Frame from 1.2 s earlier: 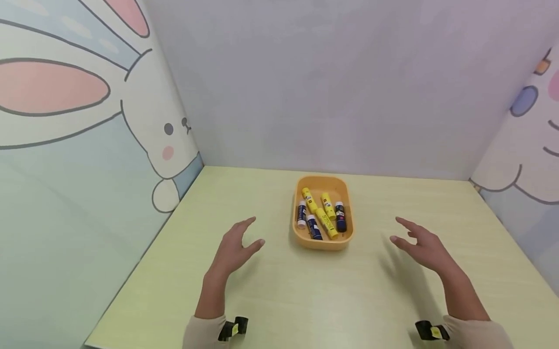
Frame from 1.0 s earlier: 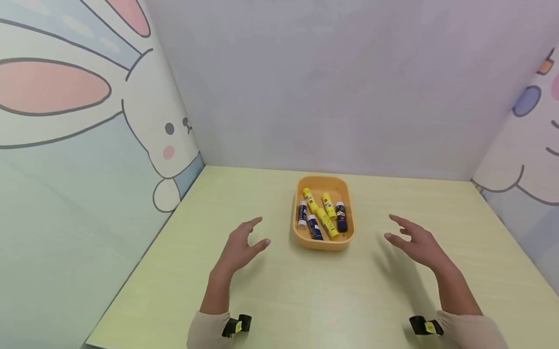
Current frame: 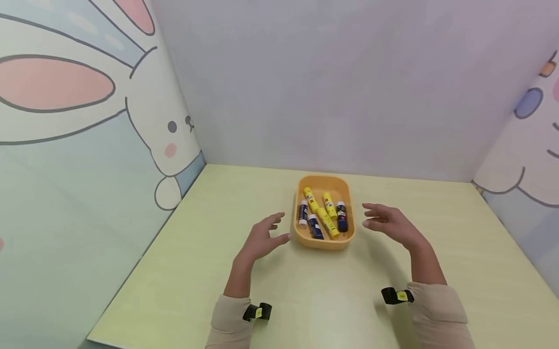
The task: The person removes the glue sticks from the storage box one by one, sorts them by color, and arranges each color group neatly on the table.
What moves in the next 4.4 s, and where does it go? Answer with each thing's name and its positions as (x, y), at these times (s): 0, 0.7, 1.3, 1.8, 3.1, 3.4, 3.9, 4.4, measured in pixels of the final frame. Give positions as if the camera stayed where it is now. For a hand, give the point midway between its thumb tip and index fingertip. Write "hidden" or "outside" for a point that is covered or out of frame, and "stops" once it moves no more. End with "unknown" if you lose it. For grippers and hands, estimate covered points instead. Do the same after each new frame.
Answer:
left hand: (288, 226) (299, 223) (302, 222) stops
right hand: (366, 216) (349, 212) (342, 210) (333, 210) (325, 217) stops

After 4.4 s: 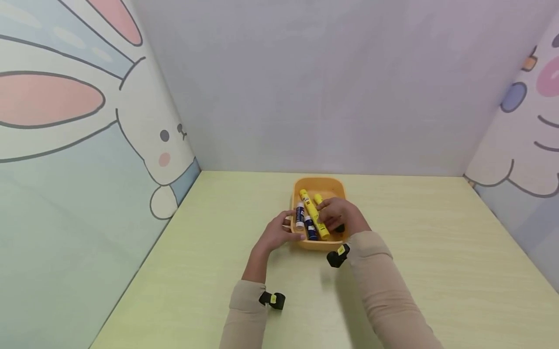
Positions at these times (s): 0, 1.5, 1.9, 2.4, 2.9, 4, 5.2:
yellow glue stick: (321, 225) (342, 204) (350, 202) (358, 205) (360, 211) stops
right hand: (318, 217) (345, 197) (355, 196) (363, 199) (365, 208) (366, 212) (353, 194)

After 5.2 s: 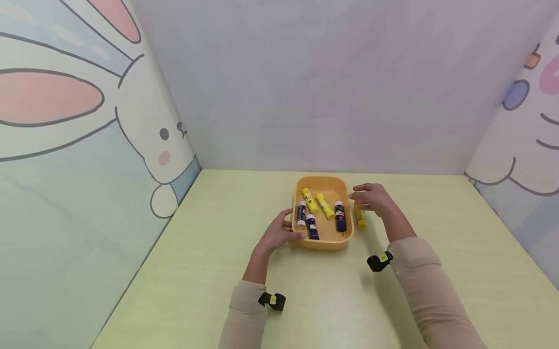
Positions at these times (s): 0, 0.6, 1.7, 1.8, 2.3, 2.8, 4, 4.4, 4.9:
right hand: (354, 192) (340, 188) (322, 195) (322, 196) (323, 200) (321, 201) (319, 201) (325, 202) (336, 202)

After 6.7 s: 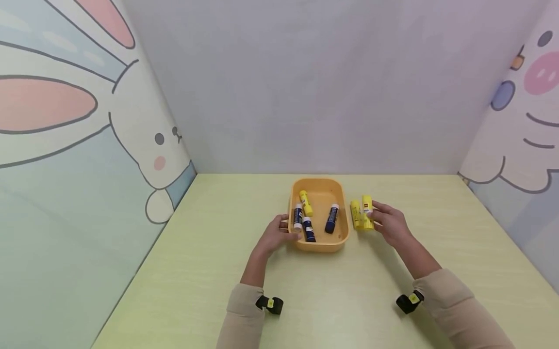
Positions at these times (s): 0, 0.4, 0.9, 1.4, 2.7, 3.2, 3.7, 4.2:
right hand: (374, 210) (378, 210) (382, 212) (383, 215) (385, 214) (383, 209) (374, 198) (365, 192)

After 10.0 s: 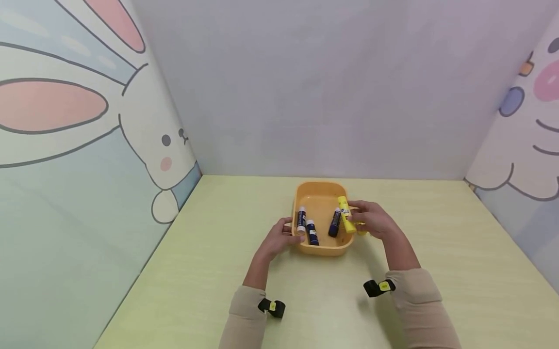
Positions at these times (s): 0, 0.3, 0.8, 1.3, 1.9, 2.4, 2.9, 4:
yellow glue stick: (347, 214) (355, 215) (370, 217) (378, 221) (389, 223) (396, 223) stops
right hand: (350, 212) (359, 211) (374, 213) (383, 217) (394, 221) (401, 220) (402, 221) (407, 221)

